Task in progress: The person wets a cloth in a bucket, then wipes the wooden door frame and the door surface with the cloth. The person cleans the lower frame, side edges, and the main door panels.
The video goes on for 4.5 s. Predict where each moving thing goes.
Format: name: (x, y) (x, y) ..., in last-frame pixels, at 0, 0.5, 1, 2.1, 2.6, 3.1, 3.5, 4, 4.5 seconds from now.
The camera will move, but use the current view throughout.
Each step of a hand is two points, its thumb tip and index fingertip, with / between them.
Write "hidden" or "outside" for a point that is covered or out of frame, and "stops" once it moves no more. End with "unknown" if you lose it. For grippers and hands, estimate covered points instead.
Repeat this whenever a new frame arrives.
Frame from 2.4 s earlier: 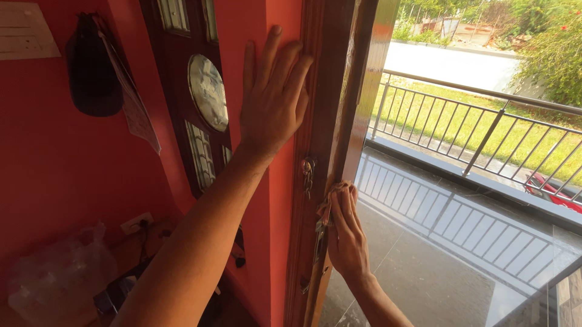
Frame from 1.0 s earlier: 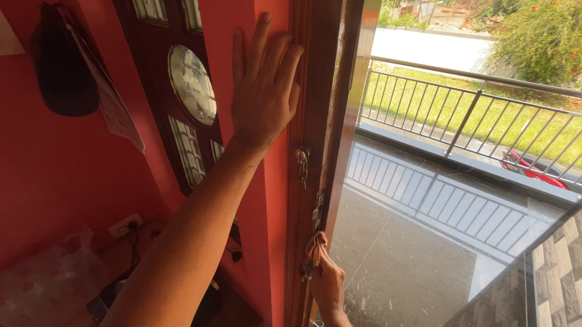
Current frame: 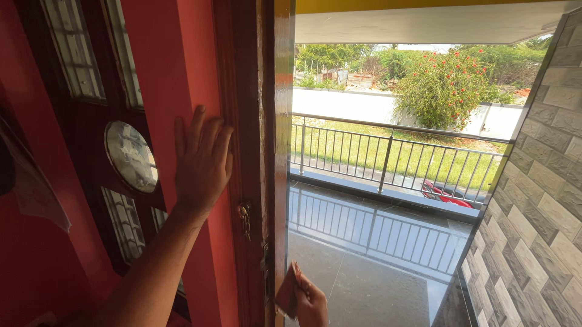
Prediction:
red checkered cloth: (288, 291) (272, 298) (276, 280) (294, 211) (274, 153) (275, 159) (276, 193) (280, 235) (310, 300)
left hand: (224, 144)/(226, 127) (228, 140)/(230, 123) (232, 143)/(232, 125) (235, 143)/(233, 128) (234, 146)/(233, 131) (235, 146)/(235, 136) (233, 151)/(234, 140) (232, 150)/(233, 144) (236, 153)/(237, 146)
right hand: (299, 288)/(297, 270) (276, 293)/(275, 279) (282, 283)/(278, 270) (298, 213)/(295, 204) (265, 172)/(270, 149) (269, 177)/(270, 156) (272, 209)/(272, 188) (281, 251)/(277, 232) (324, 292)/(315, 284)

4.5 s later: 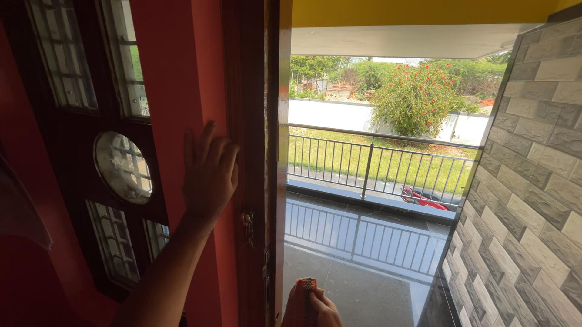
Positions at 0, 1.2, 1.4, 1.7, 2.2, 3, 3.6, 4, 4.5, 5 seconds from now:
red checkered cloth: (300, 300) outside outside hidden outside outside outside outside outside outside
left hand: (233, 153)/(234, 146) outside outside outside outside outside outside outside outside outside
right hand: (313, 291)/(304, 284) outside unknown

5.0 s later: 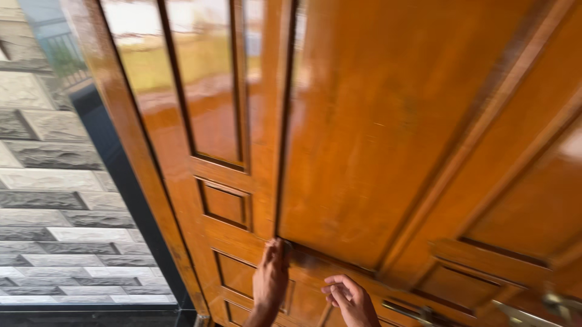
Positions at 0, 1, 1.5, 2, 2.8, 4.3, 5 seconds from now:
red checkered cloth: (282, 251) (369, 312) (243, 293) (190, 259) (230, 264) outside outside
left hand: (282, 252)/(280, 241) (375, 290)/(376, 283) (230, 275)/(231, 274) (177, 241)/(184, 241) (231, 255)/(228, 250) outside outside
right hand: (334, 286)/(328, 284) outside (398, 319)/(388, 311) (332, 297)/(325, 291) outside outside outside

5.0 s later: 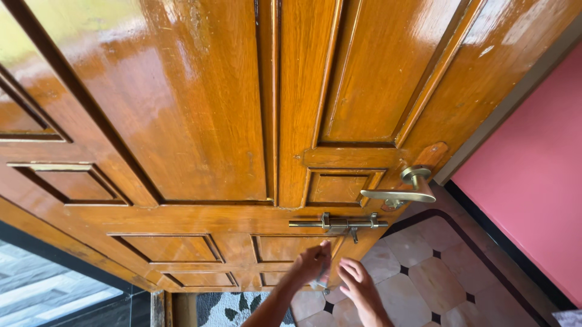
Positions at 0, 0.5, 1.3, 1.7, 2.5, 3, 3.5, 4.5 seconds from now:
red checkered cloth: (322, 266) (359, 271) (329, 270) (334, 234) (345, 251) (346, 253) (341, 264) (336, 247)
left hand: (327, 251)/(328, 259) (328, 252)/(328, 238) (308, 233)/(333, 246) (308, 233)/(337, 248) (328, 243)/(325, 239) (327, 240)/(325, 237) (321, 247)/(317, 235) (268, 237)/(272, 232)
right hand: (342, 269)/(343, 262) (367, 264)/(367, 255) (331, 282)/(335, 256) (335, 258)/(333, 235) (350, 245)/(352, 236) (349, 241)/(354, 236) (355, 249)/(353, 245) (347, 237)/(346, 233)

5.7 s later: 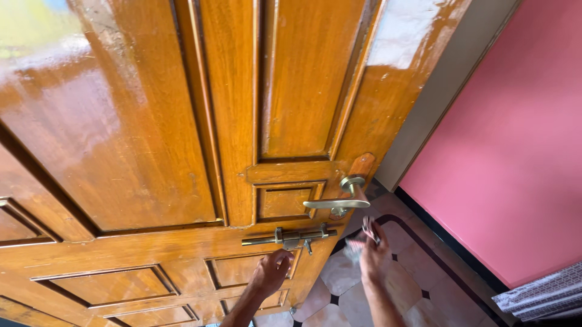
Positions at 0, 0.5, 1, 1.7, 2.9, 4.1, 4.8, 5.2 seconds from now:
red checkered cloth: (360, 240) (339, 222) (344, 215) (333, 216) (253, 208) (307, 182) (249, 184) (254, 216)
left hand: (287, 257)/(291, 258) (299, 253)/(303, 253) (290, 257)/(293, 257) (203, 271)/(210, 270) (153, 275)/(161, 273) (165, 259)/(175, 255) (154, 264)/(163, 260) (181, 248)/(191, 242)
right hand: (369, 233)/(371, 220) (339, 230)/(339, 205) (345, 214)/(349, 203) (331, 214)/(332, 207) (267, 204)/(268, 178) (314, 173)/(313, 148) (254, 173)/(261, 154) (264, 193)/(256, 182)

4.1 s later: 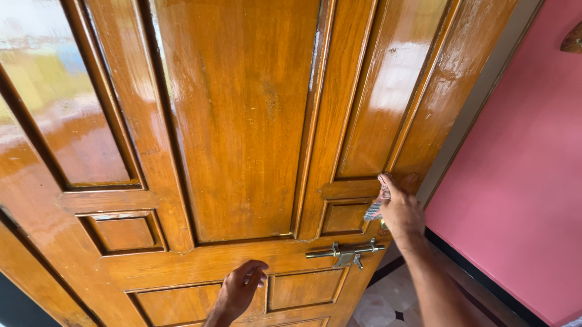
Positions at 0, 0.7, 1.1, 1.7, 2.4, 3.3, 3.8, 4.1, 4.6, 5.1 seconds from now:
red checkered cloth: (378, 203) (330, 205) (342, 228) (352, 183) (378, 171) (297, 219) (233, 250) (195, 248) (179, 141) outside
left hand: (259, 269)/(264, 268) (240, 278)/(245, 276) (275, 259)/(279, 255) (281, 245)/(285, 244) (287, 232)/(291, 230) (251, 254)/(256, 251) (192, 293)/(197, 293) (154, 297)/(160, 293) (142, 160)/(151, 154) (119, 66)/(130, 57)
right hand: (385, 195)/(382, 176) (336, 195)/(339, 181) (352, 209)/(341, 202) (354, 194)/(367, 169) (392, 166)/(385, 162) (301, 240)/(296, 225) (236, 255)/(233, 247) (198, 245)/(189, 245) (183, 138)/(180, 134) outside

